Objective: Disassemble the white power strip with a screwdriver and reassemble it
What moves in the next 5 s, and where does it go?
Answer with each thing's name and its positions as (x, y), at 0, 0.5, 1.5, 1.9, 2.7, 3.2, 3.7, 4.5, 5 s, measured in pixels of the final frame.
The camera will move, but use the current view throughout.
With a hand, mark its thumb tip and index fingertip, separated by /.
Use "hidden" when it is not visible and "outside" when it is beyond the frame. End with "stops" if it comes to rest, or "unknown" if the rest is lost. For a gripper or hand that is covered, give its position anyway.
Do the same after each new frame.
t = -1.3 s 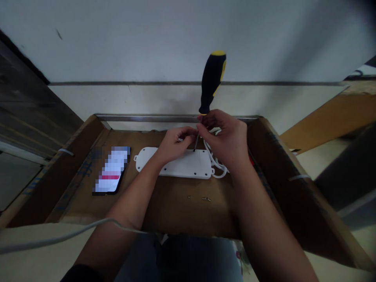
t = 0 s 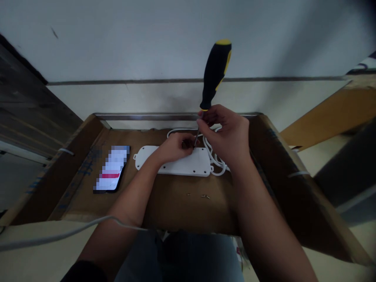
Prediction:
black and yellow screwdriver: (207, 96) (208, 95) (210, 93) (213, 91) (252, 82) (242, 86) (222, 88) (196, 109) (188, 114)
left hand: (189, 150)/(196, 148) (190, 150)/(197, 148) (188, 150)/(197, 147) (191, 149)/(196, 147) (208, 183)/(205, 181) (212, 186)/(214, 187) (179, 121)/(180, 126) (175, 143)/(176, 144) (180, 138)/(178, 145)
right hand: (200, 122)/(199, 118) (200, 122)/(199, 118) (201, 121)/(200, 118) (202, 118)/(200, 116) (223, 106)/(224, 103) (220, 107)/(220, 106) (199, 115)/(201, 115) (179, 130)/(183, 129) (173, 138)/(175, 134)

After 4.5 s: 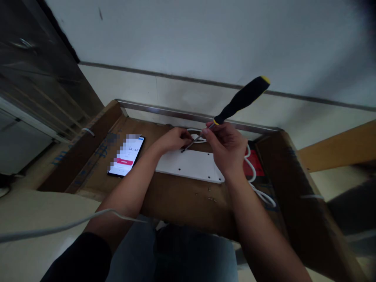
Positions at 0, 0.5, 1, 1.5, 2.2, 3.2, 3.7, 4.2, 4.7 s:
black and yellow screwdriver: (226, 113) (217, 116) (203, 109) (193, 107) (191, 106) (195, 107) (194, 107) (194, 109) (194, 104)
left hand: (192, 142)/(192, 143) (199, 138)/(194, 145) (195, 112)/(205, 122) (202, 120)/(192, 115) (189, 117)/(194, 118) (188, 118)/(194, 127) (197, 122)/(191, 117) (195, 119)/(196, 111) (193, 113)/(194, 110)
right hand: (204, 131)/(206, 130) (196, 137)/(198, 134) (192, 134)/(191, 128) (187, 138)/(184, 135) (184, 71)/(178, 74) (177, 74)/(205, 79) (195, 72)/(196, 68) (196, 95)/(203, 79) unknown

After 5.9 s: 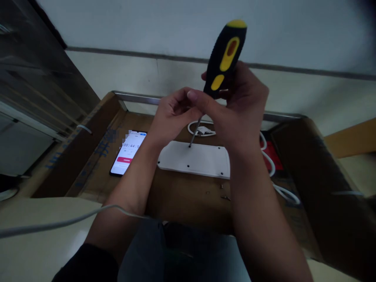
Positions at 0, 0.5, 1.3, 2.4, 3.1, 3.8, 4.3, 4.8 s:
black and yellow screwdriver: (214, 85) (216, 84) (213, 81) (221, 83) (218, 86) (219, 88) (220, 89) (223, 89)
left hand: (212, 108)/(200, 107) (212, 109)/(208, 106) (208, 106)/(206, 104) (213, 107)/(213, 100) (215, 122)/(206, 104) (214, 119)/(208, 103) (216, 120)/(209, 103) (215, 115)/(208, 105)
right hand: (189, 94)/(205, 80) (197, 97)/(208, 77) (205, 96)/(207, 76) (212, 104)/(234, 72) (206, 106)/(213, 101) (214, 106)/(219, 85) (214, 107)/(223, 83) (218, 103)/(226, 82)

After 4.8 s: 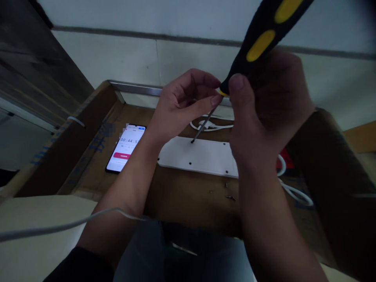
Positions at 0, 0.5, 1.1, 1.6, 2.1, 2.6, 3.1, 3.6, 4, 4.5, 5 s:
black and yellow screwdriver: (241, 67) (237, 66) (229, 66) (231, 69) (224, 66) (227, 76) (232, 68) (232, 69) (218, 67) (227, 68) (234, 73)
left hand: (228, 102)/(219, 90) (224, 90)/(220, 87) (231, 90)/(225, 93) (233, 104)/(216, 96) (232, 82)/(228, 95) unknown
right hand: (233, 85)/(246, 55) (228, 89)/(239, 59) (230, 93)/(231, 61) (220, 99)/(254, 50) (224, 97)/(225, 59) (205, 104)/(217, 89) (214, 98)/(209, 78) (213, 98)/(222, 91) (211, 102)/(222, 89) (215, 98)/(216, 95) (214, 96)/(220, 89)

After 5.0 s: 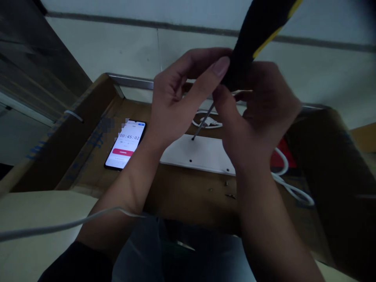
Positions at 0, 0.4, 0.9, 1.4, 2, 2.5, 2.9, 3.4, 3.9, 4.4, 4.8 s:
black and yellow screwdriver: (239, 64) (235, 60) (245, 58) (234, 52) (243, 57) (246, 63) (247, 63) (250, 65) (245, 63) (228, 60) (237, 60)
left hand: (222, 59)/(241, 53) (234, 79)/(247, 63) (239, 78)/(245, 75) (233, 77)/(231, 71) (237, 75)/(239, 68) (219, 71)/(228, 76) (220, 70)/(229, 76) (220, 72)/(228, 77) (221, 67)/(235, 70) (238, 68)/(239, 69) (245, 98)/(228, 75)
right hand: (216, 90)/(223, 82) (219, 91)/(212, 85) (217, 90)/(232, 93) (212, 96)/(236, 80) (218, 93)/(218, 98) (223, 86)/(218, 83) (224, 86)/(217, 85) (225, 84)/(218, 85) (221, 86)/(215, 92) (222, 99)/(236, 67) (220, 17)/(246, 7)

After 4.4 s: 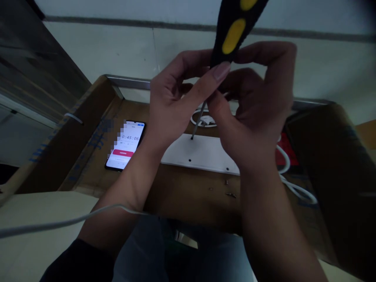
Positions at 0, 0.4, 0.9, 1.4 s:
black and yellow screwdriver: (222, 59) (229, 58) (236, 46) (227, 43)
left hand: (231, 67)/(232, 68) (240, 96)/(222, 74) (235, 99)/(224, 73) (231, 92)/(219, 83)
right hand: (217, 98)/(230, 66) (207, 16)/(238, 3) unknown

